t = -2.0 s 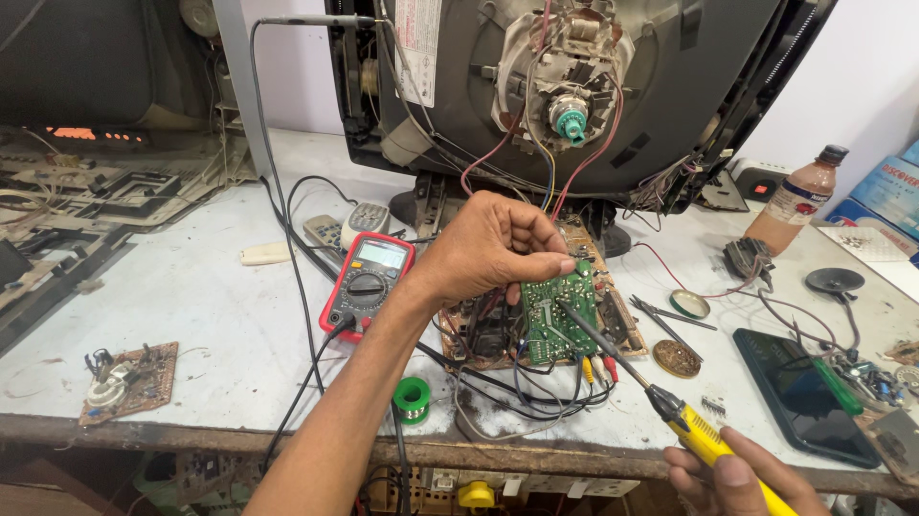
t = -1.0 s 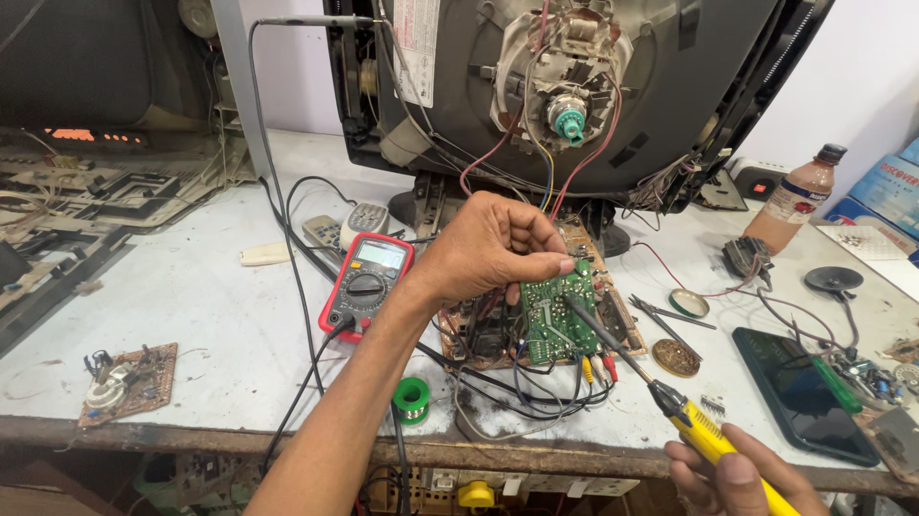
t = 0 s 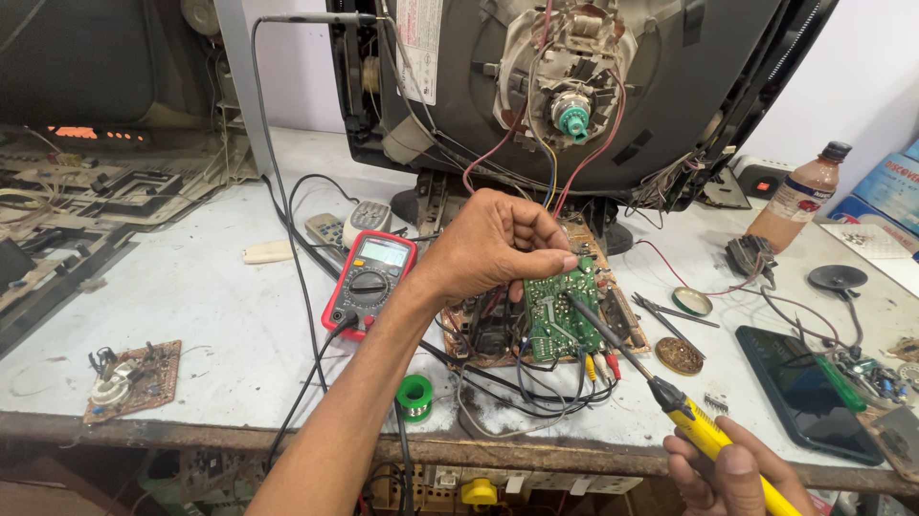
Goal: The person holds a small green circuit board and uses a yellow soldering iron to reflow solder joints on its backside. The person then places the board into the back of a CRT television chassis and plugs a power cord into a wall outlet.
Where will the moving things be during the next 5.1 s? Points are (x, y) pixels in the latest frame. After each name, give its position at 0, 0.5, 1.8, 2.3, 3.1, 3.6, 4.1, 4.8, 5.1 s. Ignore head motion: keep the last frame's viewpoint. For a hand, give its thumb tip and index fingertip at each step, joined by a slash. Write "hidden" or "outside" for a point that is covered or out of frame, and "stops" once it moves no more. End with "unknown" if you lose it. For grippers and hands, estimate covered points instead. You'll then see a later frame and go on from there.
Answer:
yellow soldering iron: (679, 410) (681, 410) (688, 412) (683, 410) (677, 407) (680, 406) (674, 431) (670, 455) (676, 458)
right hand: (741, 449)/(728, 432) (747, 453)/(730, 431) (753, 461)/(735, 436) (751, 451)/(730, 435) (750, 452)/(726, 427) (758, 453)/(728, 428) (728, 482)/(713, 448) (721, 483)/(700, 470) (724, 485)/(697, 473)

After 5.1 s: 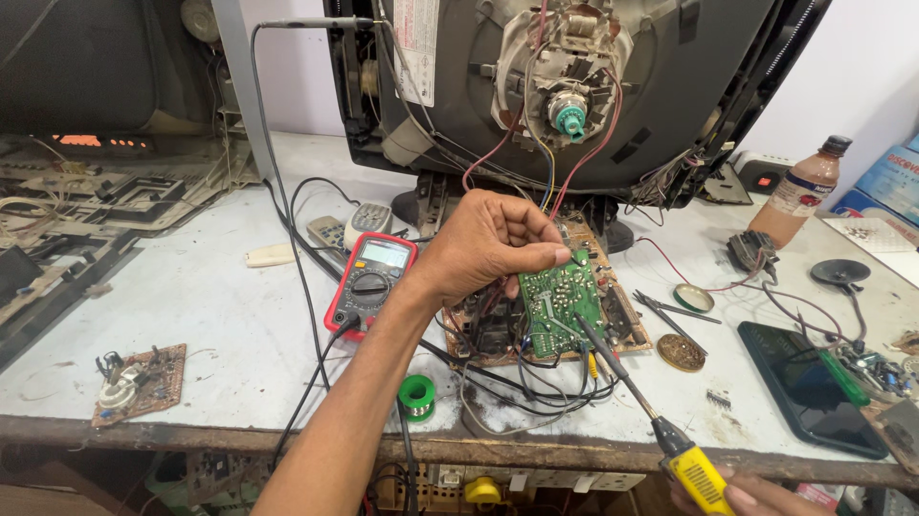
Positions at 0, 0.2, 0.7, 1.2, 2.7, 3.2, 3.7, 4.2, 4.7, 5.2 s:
small green circuit board: (560, 304) (559, 303) (559, 303) (558, 303) (564, 300) (576, 287) (592, 285) (601, 285) (602, 291) (609, 298)
yellow soldering iron: (684, 454) (711, 451) (745, 452) (746, 460) (732, 306) (686, 278) (706, 291) (714, 295) (712, 298) (743, 478)
left hand: (563, 254)/(556, 254) (563, 255)/(553, 254) (560, 252)/(553, 250) (559, 252)/(553, 248) (562, 250)/(559, 247) (578, 252)/(578, 229) (574, 365)/(551, 315) (561, 346)/(557, 325) stops
right hand: (732, 481)/(705, 469) (746, 464)/(720, 460) (791, 479)/(762, 465) (803, 492)/(772, 480) (615, 389)/(688, 360) (568, 343)/(643, 323) (571, 339)/(656, 333) (574, 342)/(662, 335) (577, 349)/(663, 334) (766, 508)/(713, 455)

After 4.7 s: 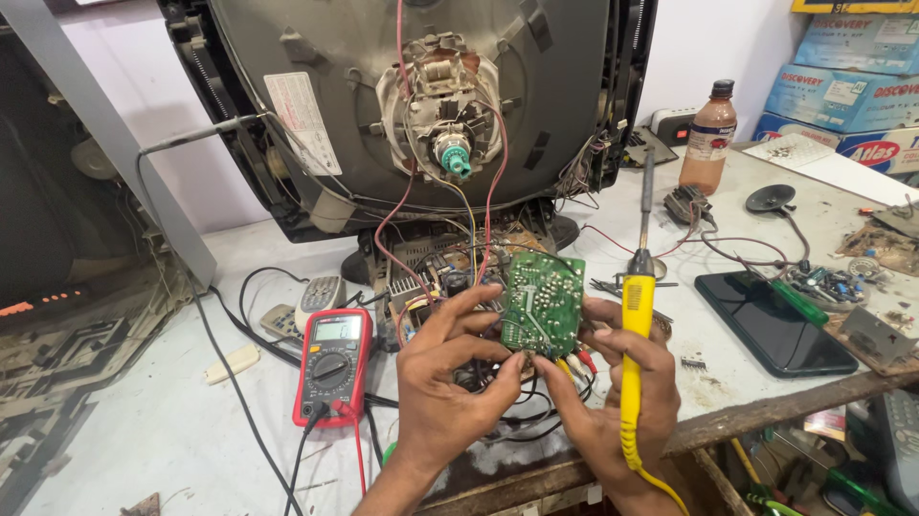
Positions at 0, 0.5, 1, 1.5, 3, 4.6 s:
yellow soldering iron: (640, 280) (745, 426) (661, 487) (654, 481) (647, 485) outside
left hand: (517, 364)/(512, 351) (523, 361)/(516, 350) (522, 359)/(518, 347) (523, 358)/(518, 349) (522, 356)/(517, 347) (515, 332)/(516, 323)
right hand: (540, 365)/(607, 329) (773, 449)/(713, 412) (700, 489)/(656, 488) (692, 489)/(642, 498) (689, 498)/(634, 513) (806, 509)/(759, 506)

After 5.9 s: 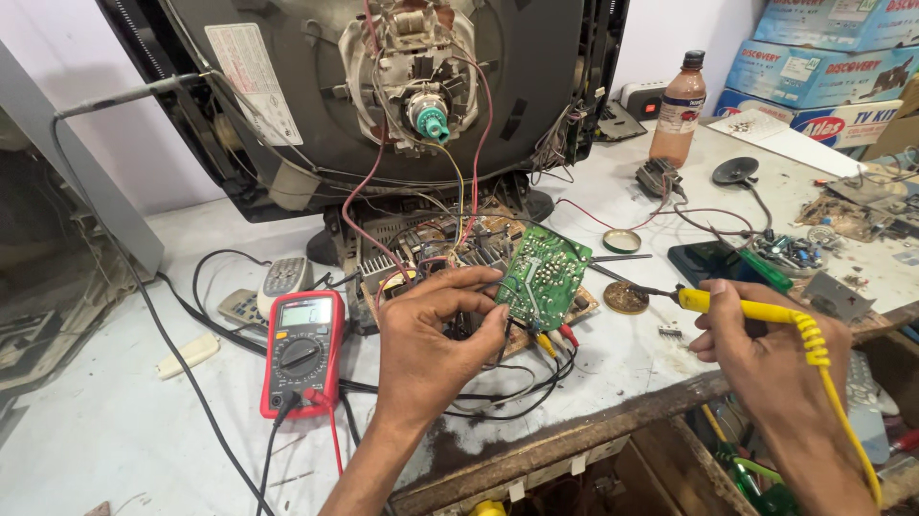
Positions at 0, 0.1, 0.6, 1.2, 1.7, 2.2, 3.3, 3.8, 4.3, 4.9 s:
yellow soldering iron: (689, 298) (688, 299) (736, 353) (691, 346) (686, 337) (684, 330) (724, 344) (764, 468) (745, 327) (720, 327)
right hand: (719, 288)/(711, 287) (720, 288)/(713, 288) (873, 380)/(805, 370) (812, 338)/(741, 338) (796, 324)/(729, 322) (789, 315)/(724, 317) (845, 355)/(772, 355) (843, 470)/(808, 467) (804, 329)/(790, 326) (769, 339)/(762, 331)

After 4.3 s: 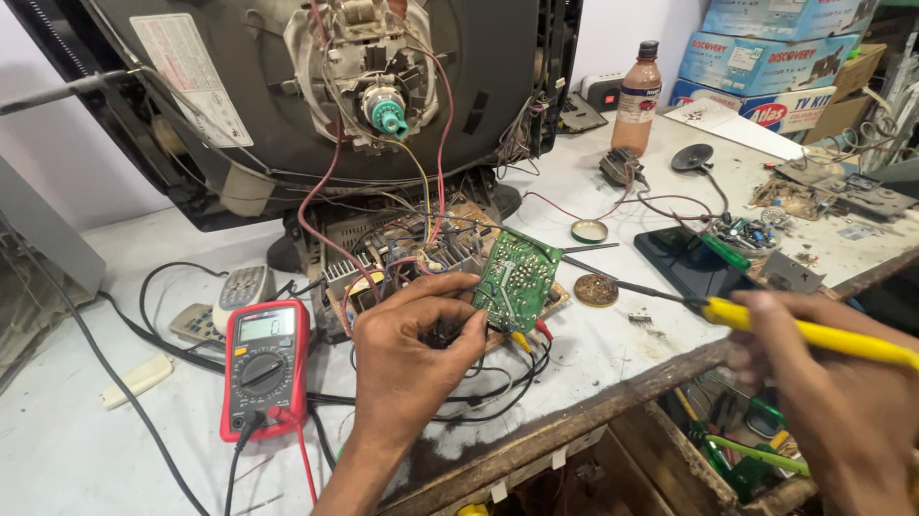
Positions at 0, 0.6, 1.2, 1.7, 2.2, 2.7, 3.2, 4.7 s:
yellow soldering iron: (711, 310) (687, 311) (663, 292) (695, 312) (575, 478) (575, 465) (581, 463) hidden
right hand: (765, 309)/(752, 306) (734, 320)/(727, 312) (688, 285)/(686, 280) (742, 342)/(726, 331) (606, 486)/(606, 481) (602, 472)/(594, 473) (604, 472)/(599, 465) unknown

